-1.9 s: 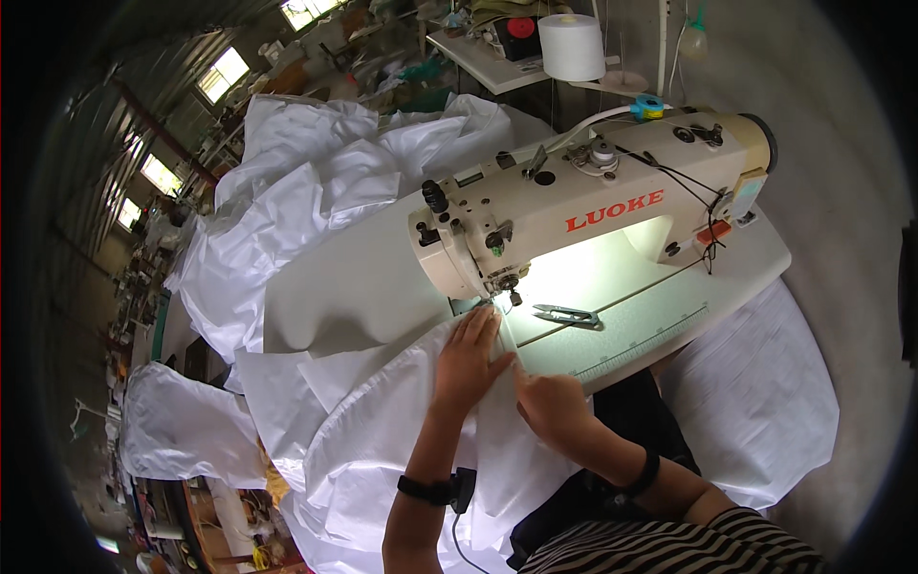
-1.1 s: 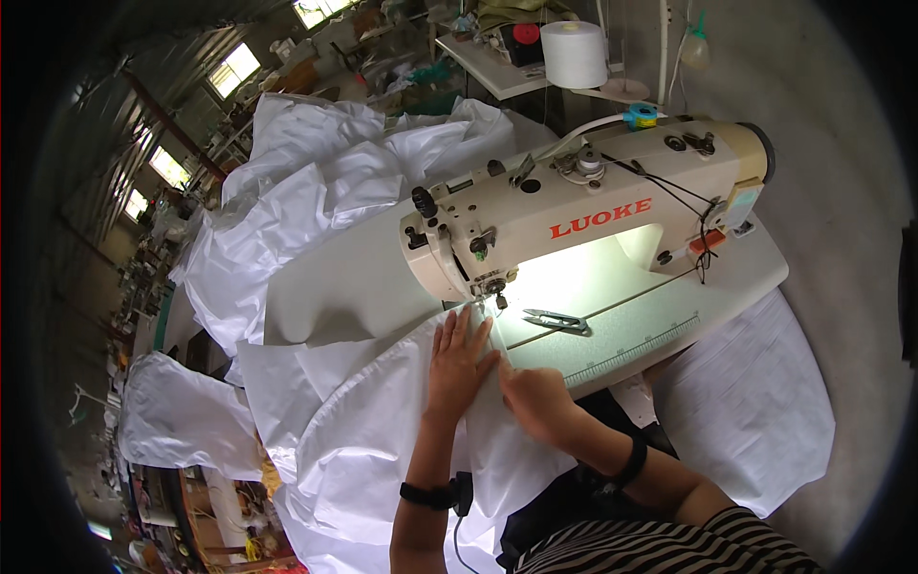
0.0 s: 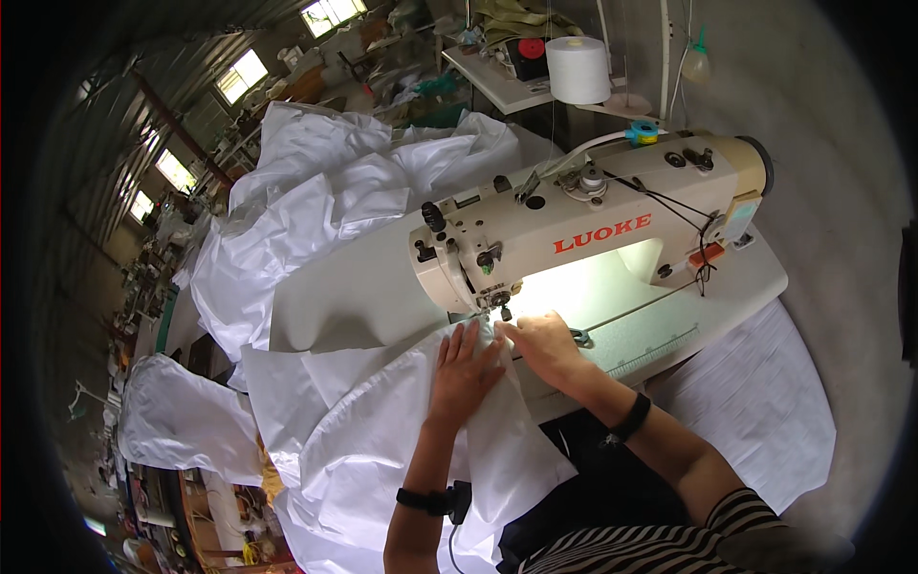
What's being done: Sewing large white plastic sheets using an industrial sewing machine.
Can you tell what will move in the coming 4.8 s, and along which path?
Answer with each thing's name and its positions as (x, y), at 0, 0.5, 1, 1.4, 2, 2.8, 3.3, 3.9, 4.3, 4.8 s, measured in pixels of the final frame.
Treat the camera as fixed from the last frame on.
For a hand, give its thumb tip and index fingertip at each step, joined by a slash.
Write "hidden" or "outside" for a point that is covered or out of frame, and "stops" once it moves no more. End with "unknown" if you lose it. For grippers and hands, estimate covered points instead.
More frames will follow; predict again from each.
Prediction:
large white plastic sheet: (394, 438) (384, 429) (405, 416) (407, 434) (403, 455) (417, 485) (409, 479) (397, 431) (389, 414) (405, 436)
left hand: (500, 369)/(499, 338) (485, 363)/(492, 336) (492, 424)/(497, 411) (502, 504)/(463, 486) (479, 495)/(475, 488) (550, 573)/(553, 567) (555, 561)/(554, 559) (522, 476)/(531, 469) (511, 412)/(516, 396) (512, 498)/(484, 482)
right hand: (514, 335)/(504, 327) (508, 346)/(508, 341) (575, 422)/(577, 418) (571, 472)/(575, 457) (553, 498)/(551, 477) outside (525, 441)/(518, 425) (527, 416)/(521, 387) (514, 362)/(513, 346) (573, 492)/(570, 463)

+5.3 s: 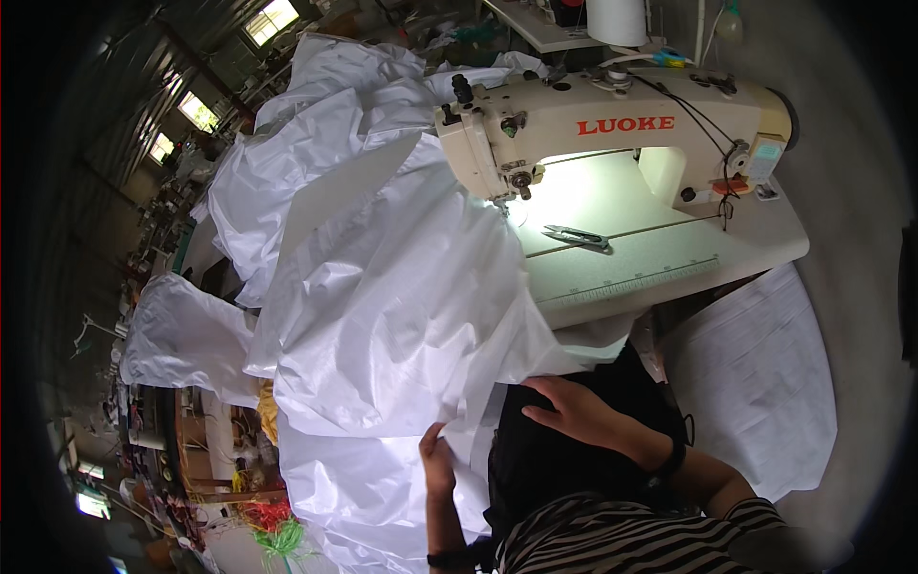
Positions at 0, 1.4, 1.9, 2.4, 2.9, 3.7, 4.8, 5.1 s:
large white plastic sheet: (394, 337) (395, 346) (405, 345) (401, 352) (405, 349) (400, 324) (406, 313) (407, 324)
left hand: (444, 440)/(450, 425) (460, 495)/(457, 486) (518, 498)/(522, 478) (506, 493)/(510, 483) (533, 497)/(536, 488) (550, 486)/(544, 484) (507, 397)/(488, 371) (509, 408)/(485, 389)
right hand: (524, 419)/(521, 386) (544, 540)/(543, 531) (533, 556)/(529, 547) (596, 472)/(599, 464) (565, 564)/(570, 553) (527, 345)/(530, 305) (575, 320)/(581, 277) (568, 390)/(582, 372)

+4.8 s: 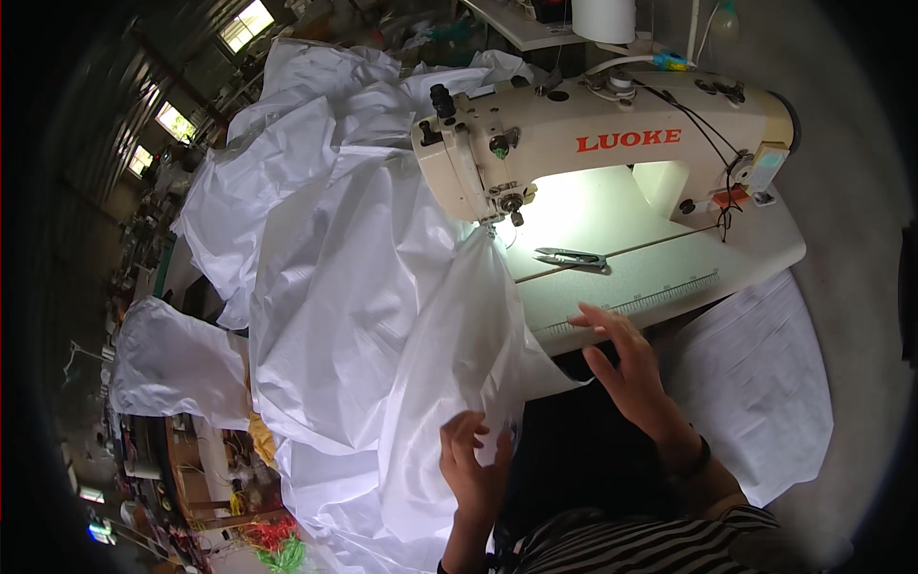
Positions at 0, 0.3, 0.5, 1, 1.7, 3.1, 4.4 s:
large white plastic sheet: (394, 352) (396, 362) (395, 366) (396, 361) (397, 360) (409, 367) (399, 359)
left hand: (506, 431)/(485, 410) (507, 436)/(482, 421) (478, 440)/(465, 428) (446, 468)/(449, 467) (500, 458)/(482, 444) (531, 478)/(528, 466) (541, 461)/(548, 449)
right hand: (576, 355)/(581, 308) (569, 421)/(582, 401) (606, 401)/(617, 396) (494, 488)/(495, 489) (527, 461)/(529, 452) (539, 539)/(548, 527) (531, 368)/(525, 360)

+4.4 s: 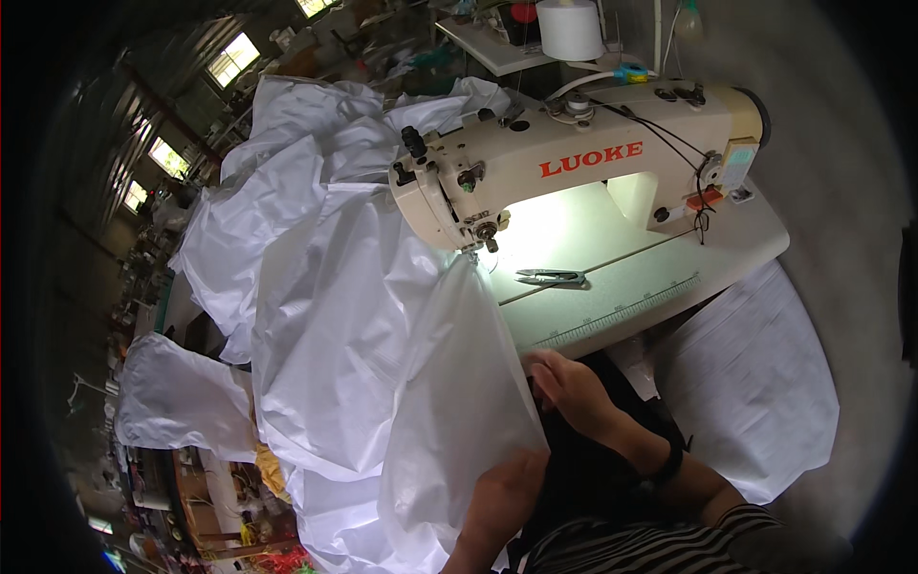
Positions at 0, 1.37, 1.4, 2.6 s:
large white plastic sheet: (394, 380) (368, 351) stops
left hand: (537, 470)/(543, 458) (470, 344)/(462, 308) (467, 339)/(460, 304) (527, 439)/(540, 425)
right hand: (522, 382)/(517, 375) (507, 333)/(497, 305) (505, 330)/(496, 302) (535, 358)/(546, 358)

